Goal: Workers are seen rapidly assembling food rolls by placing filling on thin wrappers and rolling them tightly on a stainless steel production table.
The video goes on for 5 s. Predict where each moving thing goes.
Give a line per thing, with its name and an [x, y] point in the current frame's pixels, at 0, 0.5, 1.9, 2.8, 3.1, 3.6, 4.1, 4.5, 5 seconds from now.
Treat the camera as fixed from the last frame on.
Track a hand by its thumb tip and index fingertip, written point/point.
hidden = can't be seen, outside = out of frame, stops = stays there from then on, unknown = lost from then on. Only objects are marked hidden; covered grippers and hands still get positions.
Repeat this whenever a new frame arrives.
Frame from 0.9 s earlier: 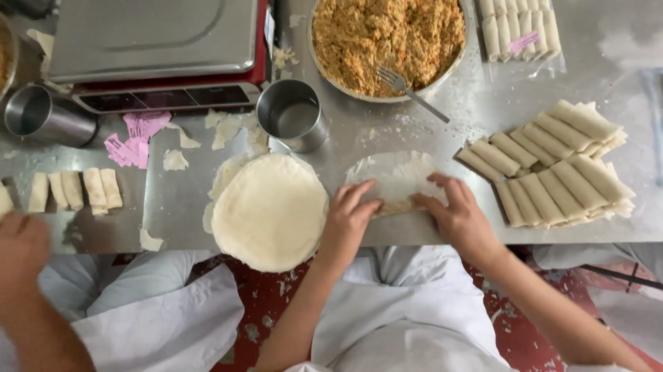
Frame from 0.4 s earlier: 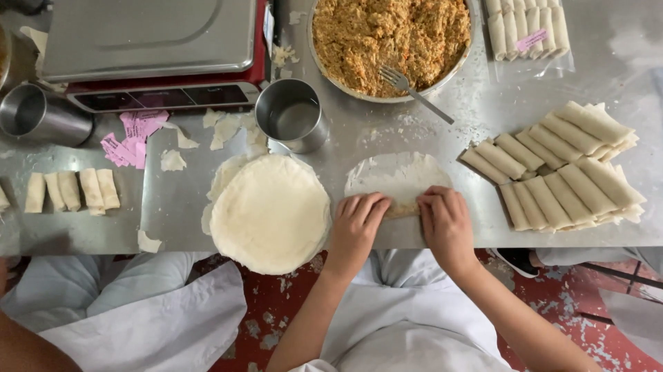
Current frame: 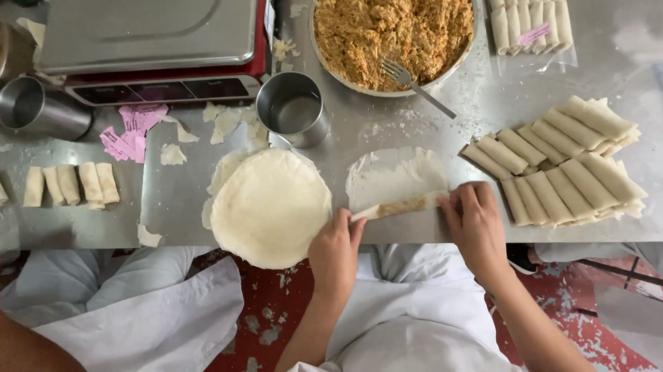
filled spring roll: [399, 193] [397, 184] [393, 170] [392, 160] [394, 168] [409, 210] [448, 217] [478, 189] [519, 151]
left hand: [364, 219]/[348, 221] [411, 220]/[403, 204] [387, 173]/[390, 166] [378, 157]/[381, 150] [386, 173]/[387, 166] [399, 220]/[402, 201] [410, 242]/[398, 194] [310, 237]/[285, 208] [311, 239]/[308, 236]
right hand: [441, 199]/[459, 205] [412, 203]/[416, 202] [405, 168]/[398, 157] [404, 151]/[400, 146] [401, 172]/[398, 160] [410, 220]/[406, 197] [453, 227]/[437, 201] [512, 146]/[516, 101] [394, 211]/[386, 201]

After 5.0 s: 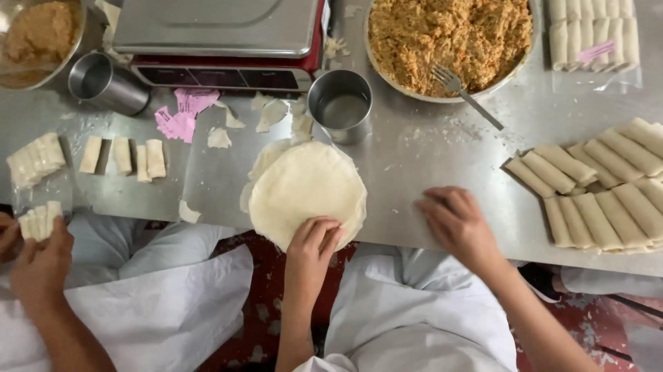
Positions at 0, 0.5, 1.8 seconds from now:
single thin round wrapper: [309, 194] [324, 205] [389, 199]
stack of round wrappers: [307, 197] [315, 208] [296, 195]
left hand: [342, 232]/[339, 228] [354, 226]/[329, 205] [380, 258]/[393, 229]
right hand: [427, 213]/[420, 202] [390, 237]/[405, 179] [452, 215]/[405, 203]

